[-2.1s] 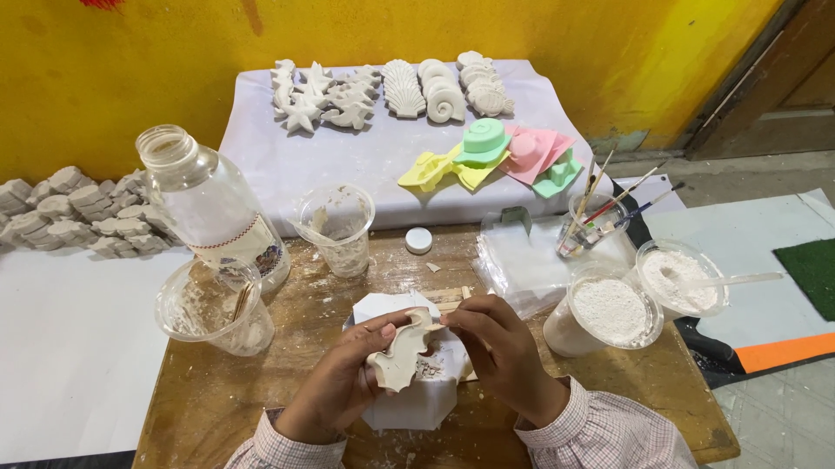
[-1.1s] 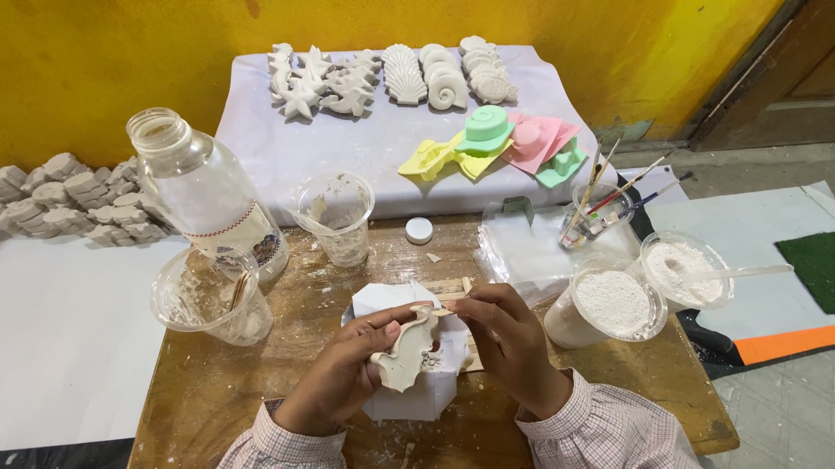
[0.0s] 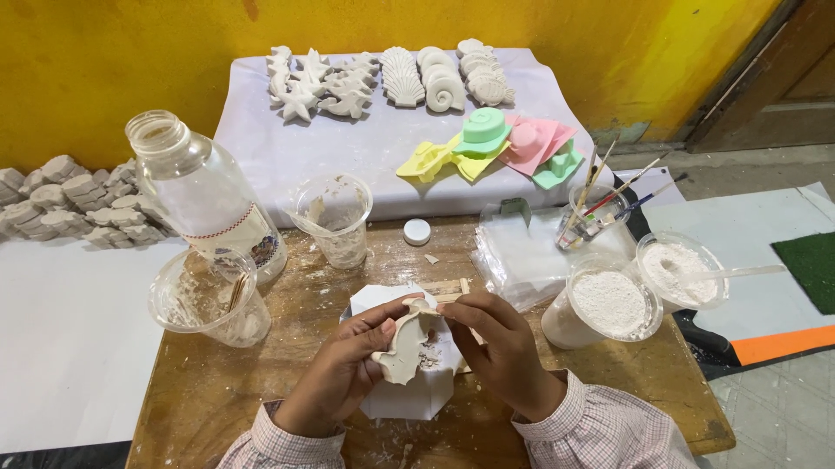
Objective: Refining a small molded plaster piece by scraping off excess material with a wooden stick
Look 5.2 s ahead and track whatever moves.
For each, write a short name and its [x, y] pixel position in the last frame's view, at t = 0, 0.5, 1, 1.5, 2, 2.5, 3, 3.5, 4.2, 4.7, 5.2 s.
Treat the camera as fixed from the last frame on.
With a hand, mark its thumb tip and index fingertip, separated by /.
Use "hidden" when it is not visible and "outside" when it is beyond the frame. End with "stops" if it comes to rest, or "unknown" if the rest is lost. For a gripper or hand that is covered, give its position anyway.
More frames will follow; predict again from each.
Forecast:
right hand: [453, 320]/[444, 309] [450, 323]/[441, 313] [451, 322]/[442, 313] [446, 329]/[436, 316] [447, 331]/[436, 319] [450, 326]/[440, 314] [456, 320]/[448, 309] [456, 319]/[448, 309] [448, 327]/[442, 316] [448, 331]/[440, 316] [445, 338]/[439, 325]

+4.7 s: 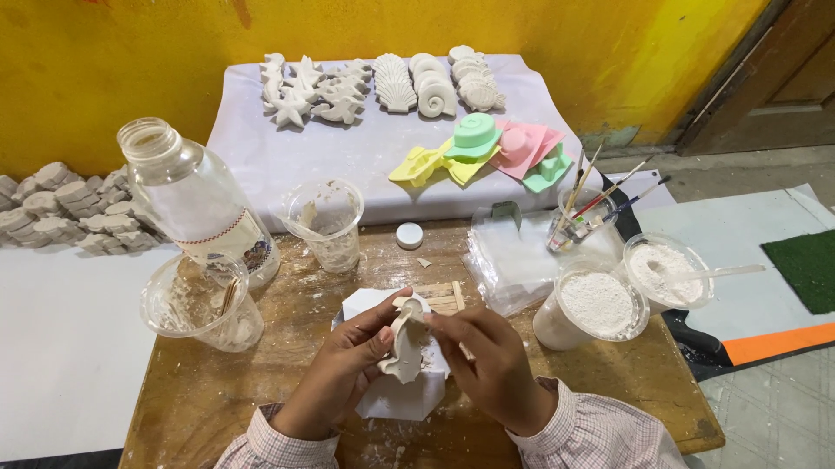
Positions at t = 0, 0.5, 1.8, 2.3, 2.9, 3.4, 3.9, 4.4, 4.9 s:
small wooden scraping stick: [423, 320] [421, 325] [407, 349] [411, 343] [412, 340] [403, 358] [415, 316] [409, 331] [406, 329]
left hand: [393, 332]/[407, 295] [393, 332]/[409, 294] [394, 332]/[410, 297] [396, 335]/[416, 300] [397, 334]/[415, 299] [388, 330]/[402, 293] [385, 326]/[395, 285] stops
right hand: [439, 333]/[431, 318] [437, 340]/[430, 327] [435, 348]/[419, 344] [437, 343]/[421, 338] [437, 340]/[423, 335] [433, 355]/[420, 350] [442, 329]/[431, 314] [439, 335]/[424, 324] [436, 334]/[422, 323]

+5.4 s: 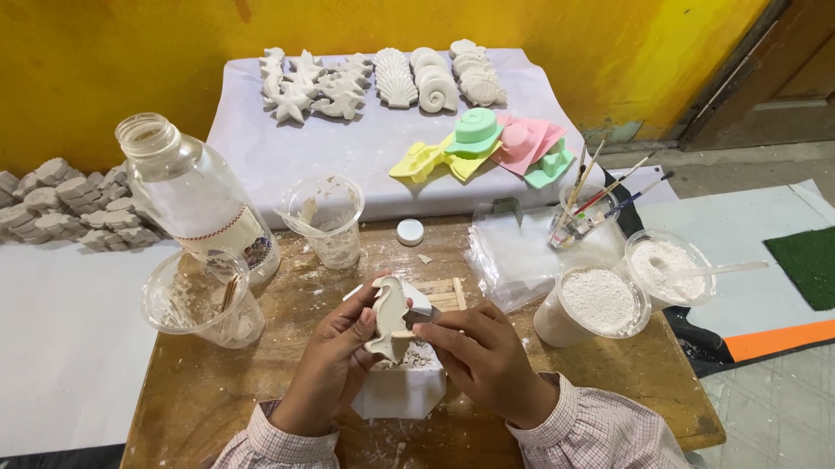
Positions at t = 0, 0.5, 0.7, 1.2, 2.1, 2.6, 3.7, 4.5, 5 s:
white plaster seahorse: [390, 319] [390, 319] [382, 313] [384, 309] [385, 307] [380, 277] [384, 274] stops
small wooden scraping stick: [403, 334] [405, 334] [401, 341] [399, 337] [400, 339] [437, 265] [411, 294] [410, 300] [412, 304]
left hand: [376, 315]/[386, 277] [370, 313]/[383, 277] [367, 309]/[377, 271] [367, 308]/[371, 271] [366, 307]/[368, 263] [377, 294]/[365, 251] [376, 283]/[370, 255] [378, 287]/[373, 258] [370, 282]/[369, 254]
right hand: [434, 335]/[419, 326] [434, 337]/[421, 328] [431, 342]/[418, 333] [428, 346]/[418, 333] [424, 349]/[416, 336] [446, 278]/[442, 264] [425, 304]/[419, 290] [425, 304]/[416, 299] [429, 307]/[419, 304]

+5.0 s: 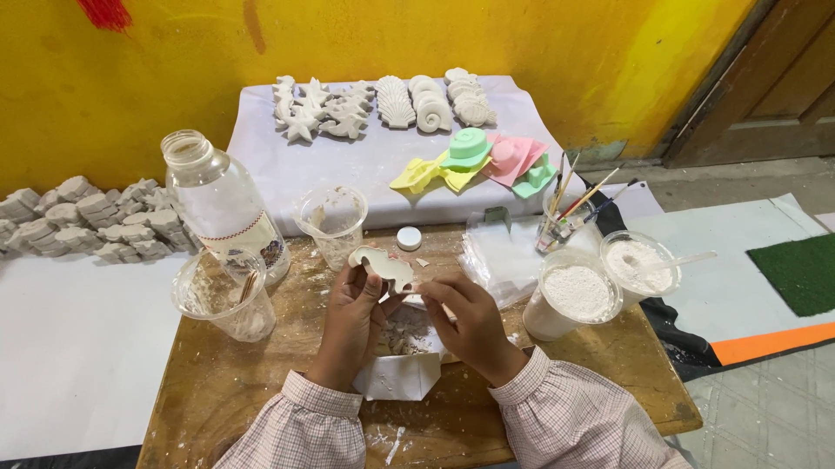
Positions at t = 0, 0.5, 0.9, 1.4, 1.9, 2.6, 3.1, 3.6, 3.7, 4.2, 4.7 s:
white plaster seahorse: [385, 267] [403, 301] [402, 298] [405, 304] [409, 302] [401, 288] [404, 293] [399, 294] [397, 292] [403, 287] [409, 298]
small wooden scraping stick: [408, 290] [418, 276] [416, 281] [419, 278] [416, 284] [420, 279] [421, 280] [419, 278] [422, 275] [430, 267] [427, 269]
left hand: [371, 277]/[371, 253] [388, 286]/[410, 281] [387, 285]/[409, 281] [391, 288]/[411, 283] [397, 291]/[406, 277] [404, 299]/[398, 259] [409, 305]/[403, 264] [399, 289]/[401, 263] [395, 286]/[400, 265] [407, 302]/[401, 265] [414, 308]/[409, 268]
right hand: [423, 294]/[415, 290] [440, 281]/[431, 276] [438, 284]/[429, 280] [441, 281]/[433, 278] [435, 290]/[427, 284] [444, 286]/[433, 279] [439, 287]/[427, 282] [440, 284]/[428, 277] [441, 280]/[430, 273] [448, 279]/[439, 264] [444, 280]/[433, 266]

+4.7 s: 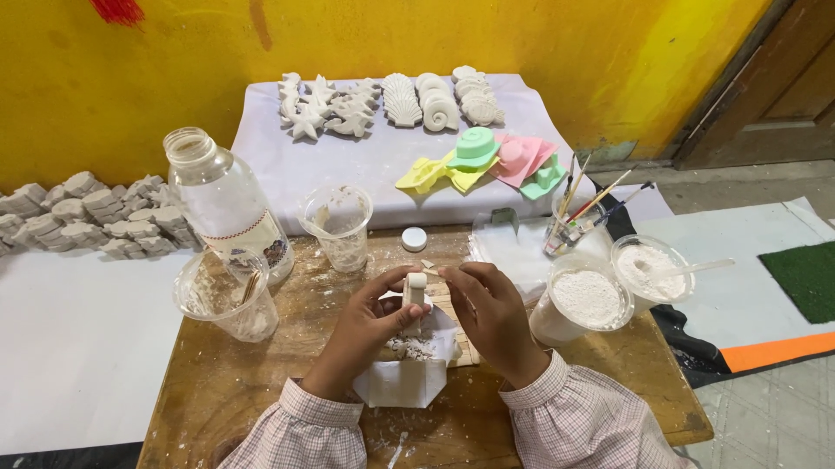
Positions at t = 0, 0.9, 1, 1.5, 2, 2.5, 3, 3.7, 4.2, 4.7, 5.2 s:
white plaster seahorse: [414, 301] [414, 290] [415, 289] [412, 290] [394, 289] [414, 307] [408, 301] [406, 291] [405, 292] [407, 288] [402, 281]
small wooden scraping stick: [433, 272] [431, 280] [428, 281] [428, 277] [439, 264] [430, 282] [422, 292] [417, 290] [415, 295] [427, 278] [419, 278]
left hand: [419, 312]/[414, 271] [419, 309]/[418, 268] [419, 308]/[419, 268] [412, 309]/[406, 270] [381, 282]/[399, 264] [412, 307]/[416, 292] [405, 300]/[417, 285] [407, 298]/[418, 273] [407, 304]/[413, 271] [412, 314]/[405, 265] [416, 313]/[389, 265]
right hand: [450, 283]/[439, 269] [455, 292]/[440, 278] [454, 293]/[440, 281] [452, 292]/[441, 279] [458, 278]/[442, 262] [451, 290]/[434, 277] [446, 301]/[430, 290] [442, 300]/[426, 289] [448, 299]/[429, 296] [455, 285]/[439, 275] [442, 291]/[431, 275]

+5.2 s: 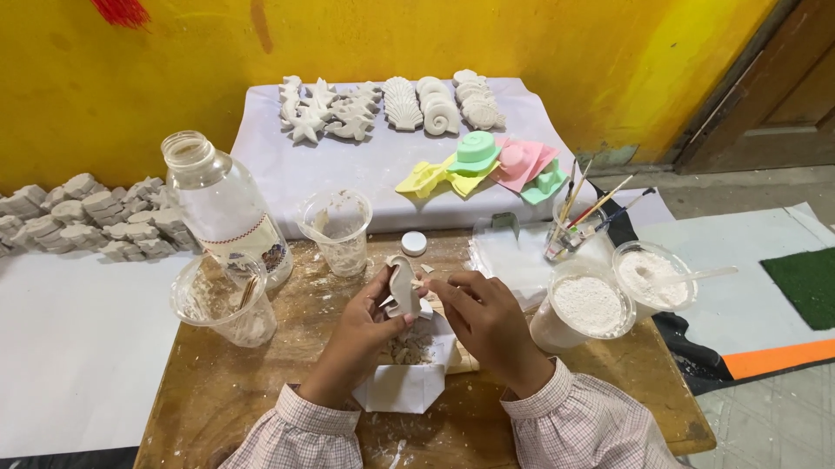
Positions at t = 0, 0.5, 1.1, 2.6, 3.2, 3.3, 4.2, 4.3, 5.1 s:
small wooden scraping stick: [419, 284] [413, 293] [414, 292] [419, 295] [429, 290] [428, 293] [417, 300] stops
left hand: [415, 319]/[389, 270] [413, 332]/[386, 271] [412, 327]/[387, 271] [375, 288]/[387, 258] [390, 296]/[388, 264] [388, 294]/[385, 264] [401, 301]/[386, 261] [405, 303]/[388, 262] [408, 305]/[390, 261]
right hand: [442, 297]/[431, 280] [440, 301]/[425, 291] [440, 301]/[423, 292] [438, 304]/[426, 294] [432, 306]/[422, 300] [432, 309]/[422, 304] [443, 300]/[429, 295] [443, 301]/[428, 297] [441, 305]/[428, 302]

